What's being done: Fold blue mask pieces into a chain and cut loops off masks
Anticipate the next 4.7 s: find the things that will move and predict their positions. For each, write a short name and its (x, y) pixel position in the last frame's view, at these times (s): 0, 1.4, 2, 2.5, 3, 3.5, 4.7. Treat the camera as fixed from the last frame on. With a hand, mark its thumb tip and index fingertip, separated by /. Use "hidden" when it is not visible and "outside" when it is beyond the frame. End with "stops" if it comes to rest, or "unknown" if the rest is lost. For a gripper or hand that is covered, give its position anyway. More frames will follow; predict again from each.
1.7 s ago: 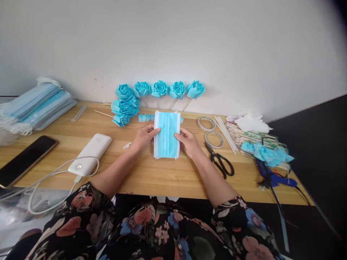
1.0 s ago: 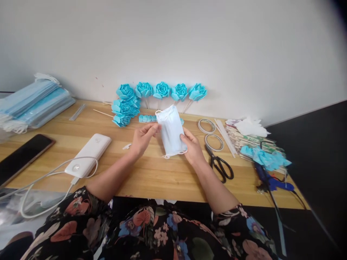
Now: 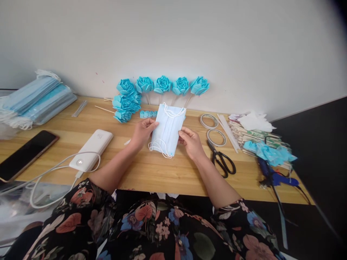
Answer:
light blue face mask: (168, 130) (170, 137) (167, 136) (165, 140) (164, 138) (162, 136) (160, 136)
black scissors: (220, 157) (220, 157) (220, 157) (220, 157) (217, 157) (223, 158) (186, 146)
left hand: (160, 123)/(155, 128) (172, 140)/(169, 138) (170, 136)/(166, 138) (172, 140)/(169, 139) (172, 138)/(167, 135) (169, 134)/(165, 134) (170, 137)/(171, 137)
right hand: (178, 131)/(175, 132) (177, 132)/(178, 140) (184, 127)/(181, 135) (176, 132)/(178, 141) (219, 162)/(220, 155) (222, 162)/(226, 153) (180, 149)/(170, 142)

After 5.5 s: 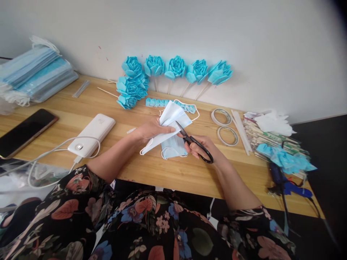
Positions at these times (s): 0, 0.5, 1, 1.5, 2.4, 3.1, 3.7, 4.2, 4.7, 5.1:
light blue face mask: (166, 126) (167, 127) (167, 127) (167, 127) (166, 123) (167, 130) (170, 133) (170, 132) (171, 135) (172, 139)
black scissors: (194, 142) (195, 143) (195, 144) (195, 144) (203, 136) (209, 138) stops
left hand: (179, 132)/(180, 130) (179, 133)/(181, 131) (177, 133)/(177, 129) (177, 133)/(178, 130) (175, 120)/(172, 119) (174, 118)/(170, 119) (175, 120)/(173, 121) (174, 117)/(172, 117) (166, 110)/(160, 96) (175, 120)/(178, 120)
right hand: (190, 144)/(177, 137) (192, 146)/(177, 138) (195, 144)/(177, 140) (192, 144)/(177, 140) (208, 128)/(205, 123) (169, 132)/(173, 134) (174, 129)/(178, 136) (175, 127)/(177, 133) stops

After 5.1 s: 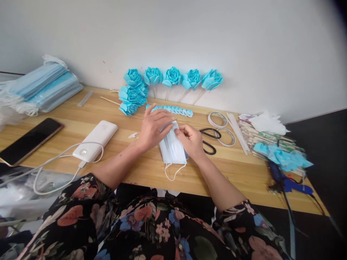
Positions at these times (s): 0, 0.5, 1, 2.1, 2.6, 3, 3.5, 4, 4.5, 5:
light blue face mask: (172, 141) (175, 142) (175, 143) (176, 143) (177, 142) (179, 143) (176, 142) (177, 142) (177, 145) (177, 141)
left hand: (174, 123)/(176, 123) (173, 124)/(173, 128) (177, 127)/(175, 125) (177, 128)/(172, 131) (177, 125)/(171, 128) (178, 127)/(171, 129) (165, 114)/(171, 123) (174, 126)/(173, 128) (175, 127)/(173, 130) (171, 122)/(167, 125)

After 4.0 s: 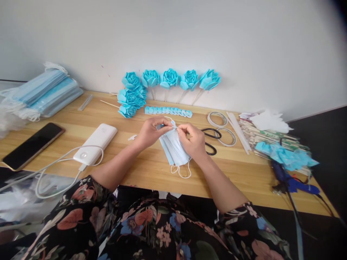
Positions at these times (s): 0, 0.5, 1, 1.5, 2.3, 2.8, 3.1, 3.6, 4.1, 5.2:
thin white nose wire strip: (168, 129) (169, 130) (164, 125) (167, 128) (101, 83) (152, 101) (175, 124) hidden hidden hidden
left hand: (173, 127)/(171, 129) (173, 128)/(172, 131) (169, 123)/(166, 126) (169, 128)/(168, 130) (92, 70)/(91, 77) (135, 104)/(135, 108) (166, 125)/(166, 128) (173, 137)/(168, 139) (80, 83)/(85, 85) (84, 110)/(82, 108)
right hand: (178, 130)/(177, 132) (177, 130)/(176, 133) (176, 130)/(175, 133) (176, 130)/(176, 134) (179, 128)/(177, 131) (178, 131)/(173, 130) (179, 126)/(175, 125) (183, 124)/(180, 129) (174, 131)/(170, 130) (174, 131)/(171, 131)

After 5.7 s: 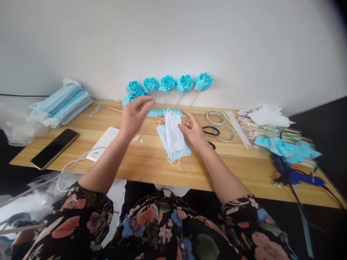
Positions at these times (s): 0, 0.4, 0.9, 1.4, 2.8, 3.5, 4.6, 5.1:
light blue face mask: (174, 132) (176, 128) (132, 129) (130, 127) (134, 134) stops
light blue face mask: (170, 142) (170, 142) (170, 142) (170, 142) (174, 137) (172, 132) (166, 128) (166, 129)
black scissors: (209, 136) (209, 136) (209, 136) (209, 136) (209, 136) (209, 136) (201, 134) (212, 126)
left hand: (149, 104)/(152, 101) (174, 120)/(175, 116) (130, 118)/(132, 116) (121, 120)/(126, 119) (146, 126)/(144, 112) (175, 128)/(174, 128) stops
right hand: (179, 124)/(181, 111) (186, 118)/(182, 111) (181, 127)/(177, 123) (178, 131)/(177, 130) (179, 126)/(179, 119) (180, 125)/(182, 111) (203, 139)/(200, 132) (202, 132)/(204, 118)

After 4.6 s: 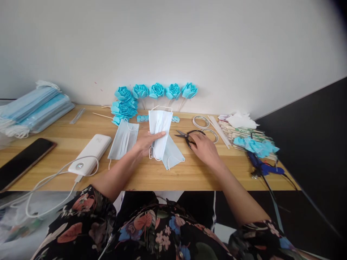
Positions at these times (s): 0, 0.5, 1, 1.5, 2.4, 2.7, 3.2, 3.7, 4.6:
light blue face mask: (160, 133) (161, 133) (164, 135) (160, 133) (152, 129) (156, 132) stops
black scissors: (190, 137) (201, 130) (187, 127) (180, 127) (181, 135) (178, 139) stops
left hand: (168, 133)/(164, 133) (168, 135)/(164, 134) (171, 138)/(168, 136) (168, 135)/(166, 135) (159, 128)/(156, 129) (165, 132)/(162, 133) (165, 133)/(162, 133) (165, 132)/(163, 133) (163, 133)/(159, 133)
right hand: (192, 142)/(189, 136) (192, 135)/(192, 122) (175, 130)/(179, 119) (170, 129)/(170, 119) (174, 138)/(171, 131) (171, 141)/(165, 137) (171, 142)/(165, 138) (170, 139)/(169, 141) (172, 141)/(167, 139)

